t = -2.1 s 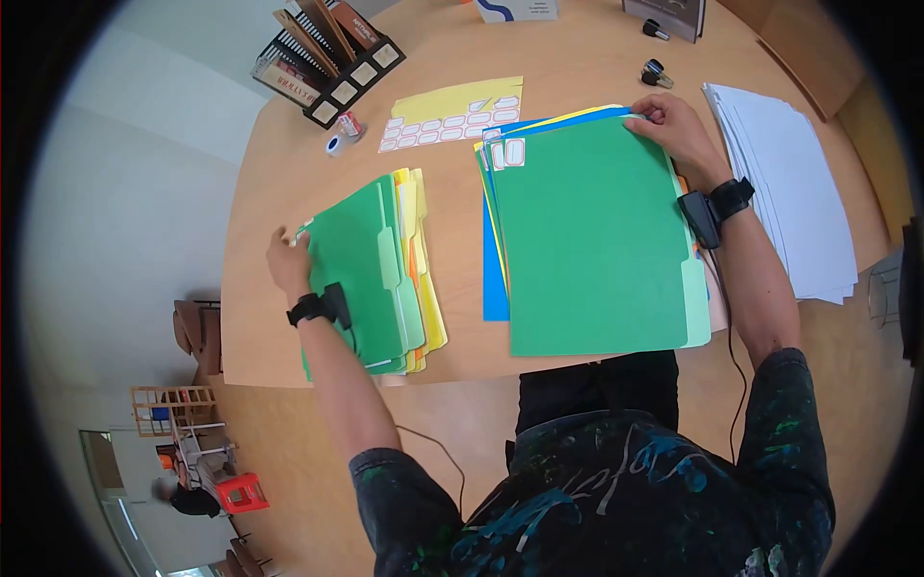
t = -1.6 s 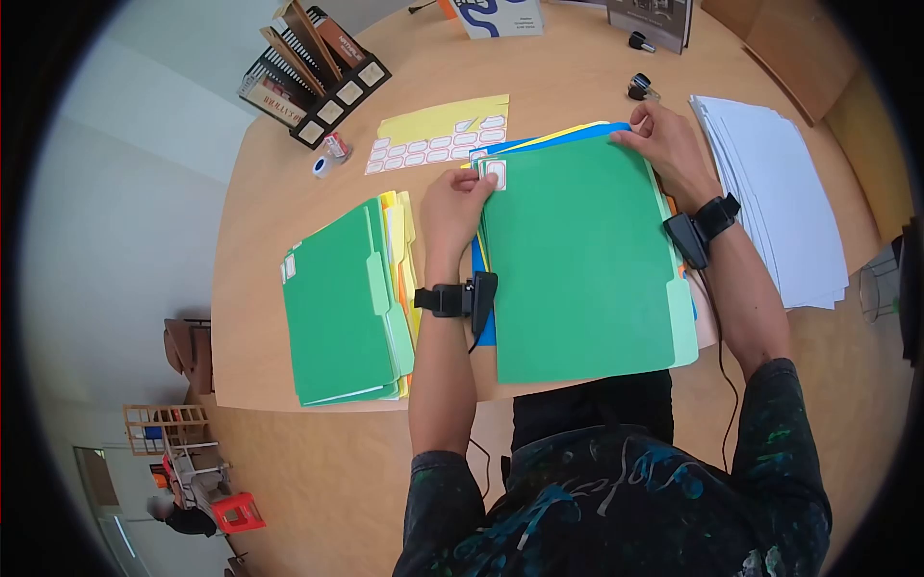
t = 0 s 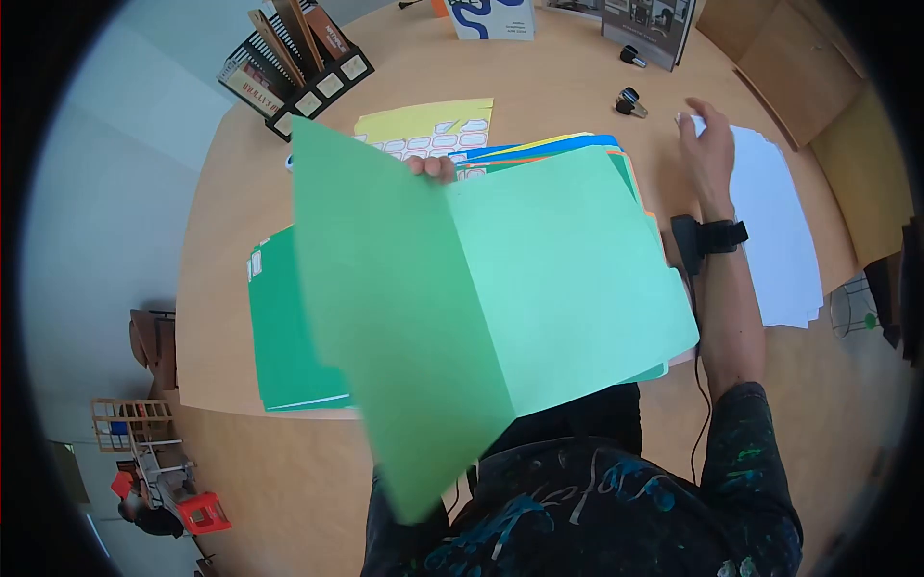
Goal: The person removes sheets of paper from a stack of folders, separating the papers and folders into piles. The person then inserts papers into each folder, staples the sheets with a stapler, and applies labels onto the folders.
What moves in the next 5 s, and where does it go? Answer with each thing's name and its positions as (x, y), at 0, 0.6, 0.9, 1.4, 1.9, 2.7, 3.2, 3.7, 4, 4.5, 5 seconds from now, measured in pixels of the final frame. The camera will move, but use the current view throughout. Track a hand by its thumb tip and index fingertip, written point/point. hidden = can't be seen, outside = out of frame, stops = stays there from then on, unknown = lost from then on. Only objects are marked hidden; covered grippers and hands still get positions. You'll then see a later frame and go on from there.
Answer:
green file folder: (484, 296) (475, 290) (473, 291) (456, 295) (451, 301) (443, 304) (440, 305) (429, 308) (424, 310) (426, 314) (459, 296)
white paper sheets: (768, 224) (769, 225) (767, 210) (530, 193) (549, 246) (539, 277) (554, 274) stops
small black stapler: (630, 102) (630, 102) (630, 102) (630, 102) (630, 102) (630, 102) (630, 99) (488, 144) (527, 109) (634, 103) (632, 107)
left hand: (391, 182)/(408, 178) (393, 180)/(411, 174) (399, 186)/(416, 178) (388, 201)/(404, 188) (403, 217)/(417, 204) (409, 209)/(425, 195) (430, 187)/(447, 173) (422, 183)/(438, 168) (422, 176)/(437, 161) (445, 164)/(457, 150) (467, 156)/(474, 143)
right hand: (678, 114)/(695, 100) (730, 146)/(735, 150) (733, 132)/(736, 127) (585, 256)/(581, 248) (577, 264)/(564, 184) (562, 307)/(526, 229) (614, 105)/(636, 92) (479, 176)/(485, 141) (507, 132)/(522, 114) (614, 110)/(633, 102) (595, 186)/(612, 175)

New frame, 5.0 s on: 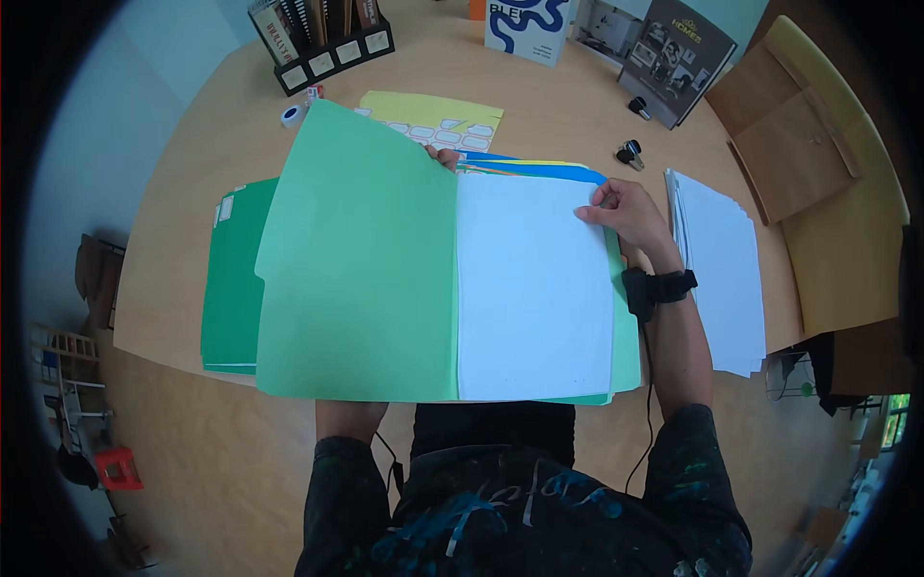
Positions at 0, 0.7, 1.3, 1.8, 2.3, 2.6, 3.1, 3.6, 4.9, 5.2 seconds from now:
green file folder: (450, 284) (540, 288) (534, 281) (530, 275) (497, 180) (259, 209) (240, 272) stops
green file folder: hidden hidden hidden hidden (550, 349) (550, 349) (553, 280) (560, 271) (467, 285) hidden
left hand: (485, 155)/(489, 145) (478, 186)/(471, 168) (472, 176)/(466, 161) (483, 174)/(471, 156) (369, 130)/(360, 111) (168, 187)/(170, 174) (335, 142)/(326, 135) (490, 173)/(484, 160) (397, 151)/(417, 155) unknown
right hand: (583, 214)/(599, 208) (597, 198)/(595, 190) (488, 150)/(485, 137) (484, 158)/(492, 146) (654, 148)/(631, 157) (613, 177)/(612, 177) (598, 212)/(619, 197) (623, 176)/(622, 183) (684, 207)/(701, 209) (696, 201)/(699, 210)

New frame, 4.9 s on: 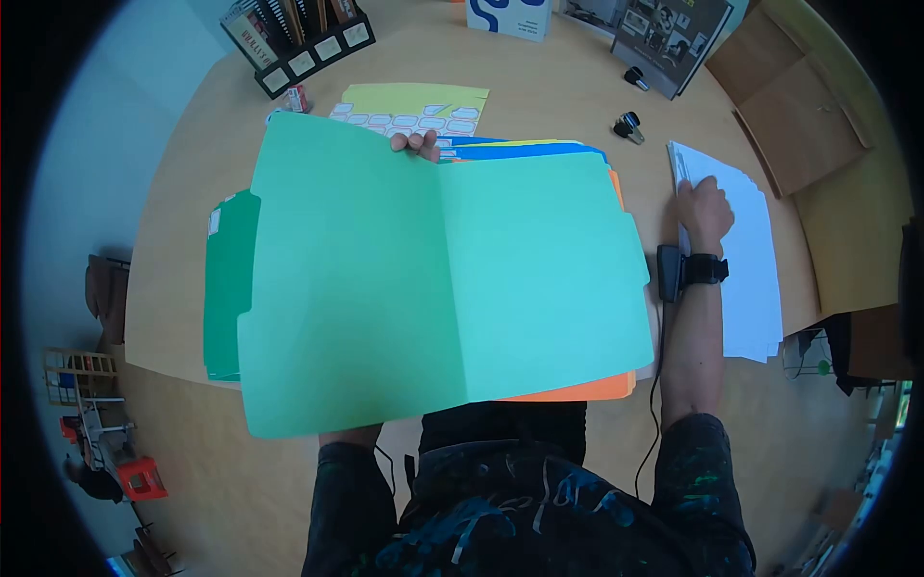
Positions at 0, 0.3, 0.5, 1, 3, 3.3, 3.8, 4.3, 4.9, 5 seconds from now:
green file folder: (450, 281) hidden hidden hidden hidden (439, 279) (440, 281) (439, 282) (426, 279) (479, 266)
white paper sheets: (739, 252) (739, 251) (743, 246) (489, 260) (541, 272) (541, 272) (541, 272) (541, 272) (536, 275) (553, 277)
small black stapler: (628, 127) (628, 127) (628, 127) (628, 127) (625, 121) (525, 115) (589, 101) (623, 117) stops
right hand: (690, 182)/(708, 183) (702, 175)/(707, 185) (708, 158)/(714, 160) (562, 314)/(548, 295) (611, 126)/(635, 123) (511, 136)/(522, 122) (568, 107)/(588, 98) (608, 119)/(633, 106) (567, 200)/(594, 180) (570, 201)/(596, 181)

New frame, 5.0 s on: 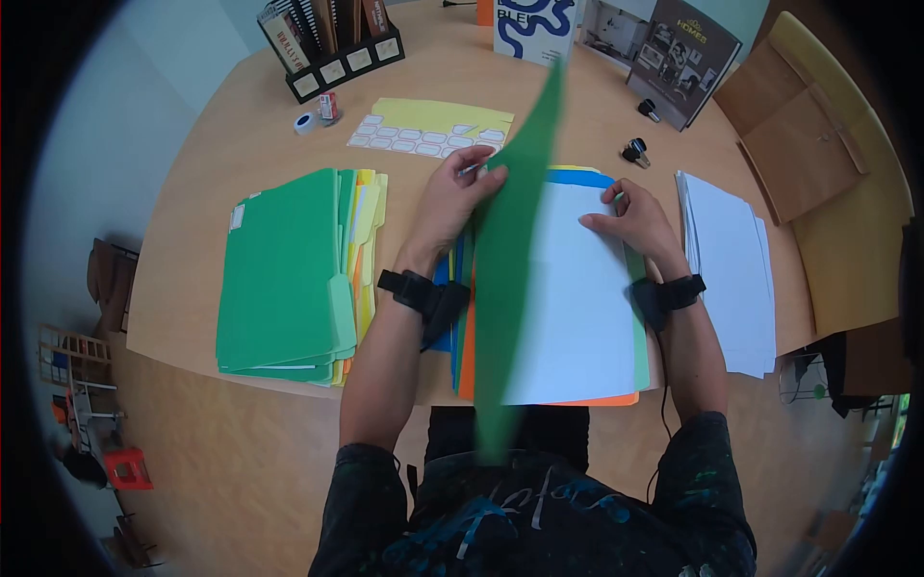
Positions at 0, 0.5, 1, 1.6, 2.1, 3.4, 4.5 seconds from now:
green file folder: (513, 274) (567, 291) (566, 296) (563, 296) (565, 277) (319, 264) (319, 264)
orange file folder: (614, 400) (614, 400) (614, 400) (614, 400) (614, 400) (614, 400) (578, 276)
left hand: (503, 165)/(495, 156) (507, 197)/(490, 171) (499, 184)/(485, 172) (510, 186)/(506, 186) (503, 183)/(498, 175) (350, 151)/(344, 145) (474, 172)/(473, 166)
right hand: (589, 222)/(612, 205) (609, 131)/(613, 127) (505, 162)/(495, 132) (504, 168)/(507, 172) (627, 158)/(614, 168) (611, 211)/(639, 196) (625, 185)/(612, 175)

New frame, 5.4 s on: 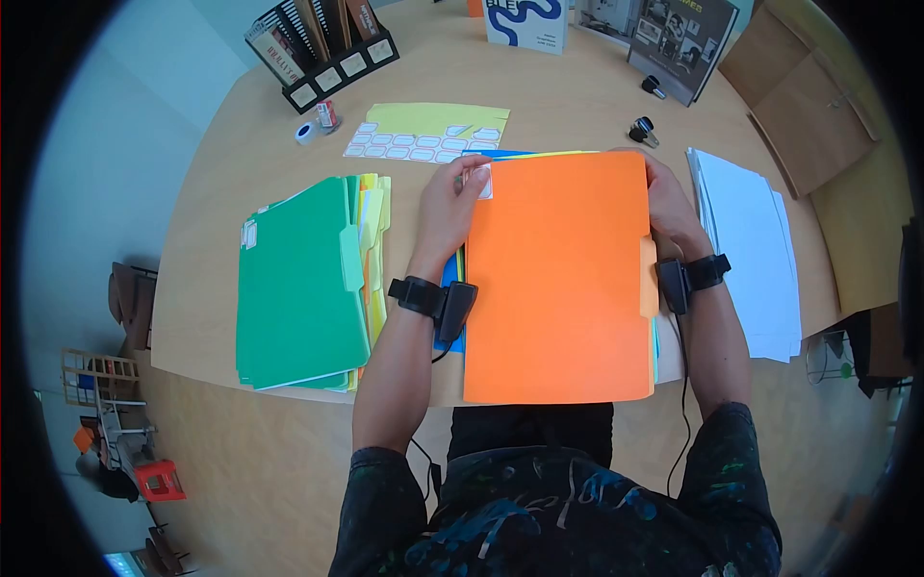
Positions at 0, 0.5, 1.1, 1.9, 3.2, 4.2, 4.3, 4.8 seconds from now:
orange file folder: (560, 278) (571, 287) (529, 288) (480, 288) (466, 288) stops
white paper sheets: (751, 252) (751, 252) (751, 252) (760, 252) (547, 285) (555, 283) stops
small black stapler: (642, 131) (642, 131) (642, 131) (642, 131) (642, 131) (644, 128) (642, 127) (488, 157)
right hand: (608, 188)/(608, 158) (614, 188)/(614, 173) (655, 153)/(658, 145) (729, 172)/(732, 183) (571, 314)/(543, 230) (629, 133)/(652, 121) (626, 135)/(648, 126) (487, 182)/(498, 151)

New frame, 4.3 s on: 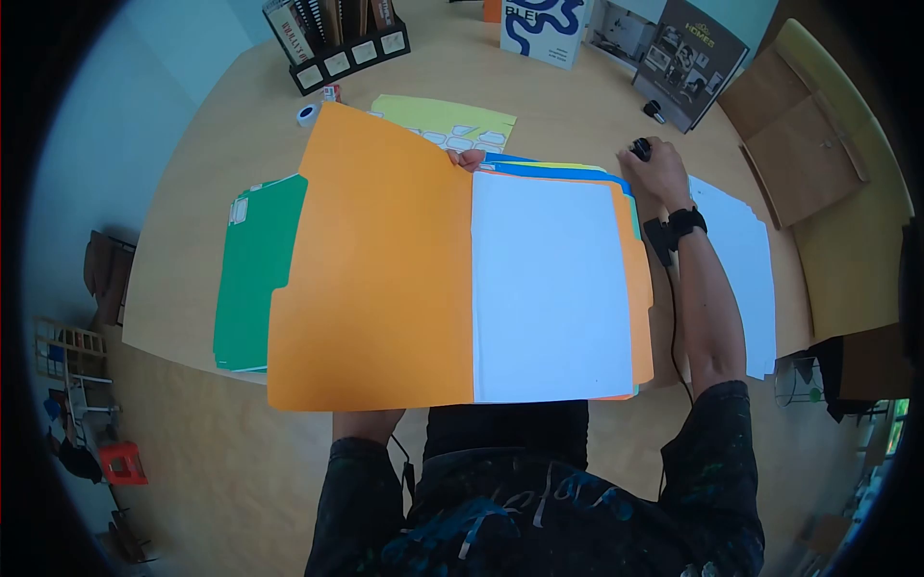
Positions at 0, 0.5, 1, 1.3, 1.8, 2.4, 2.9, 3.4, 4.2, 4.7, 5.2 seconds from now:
orange file folder: (465, 284) (464, 285) (466, 285) (467, 283) (467, 285) (468, 281) (468, 284) (565, 277) (556, 290) (553, 287) (549, 221)
small black stapler: (641, 149) (496, 160) (654, 155) stops
left hand: (462, 167)/(465, 168) (460, 168)/(461, 168) (469, 168)/(471, 166) (487, 167)/(487, 165) (495, 166)/(492, 164) (504, 165)/(500, 161) (509, 166)/(504, 160) (507, 172)/(492, 155) (491, 172)/(487, 168) (495, 166)/(492, 168) (487, 160)/(490, 146)
right hand: (626, 154)/(647, 148) (494, 183)/(506, 155) (636, 156)/(651, 153) (642, 159)/(663, 155) (595, 222)/(614, 207) (592, 212)/(608, 183) (594, 204)/(608, 180) (598, 203)/(610, 184) (509, 160)/(496, 143) (501, 164)/(509, 158) (665, 157)/(638, 163)

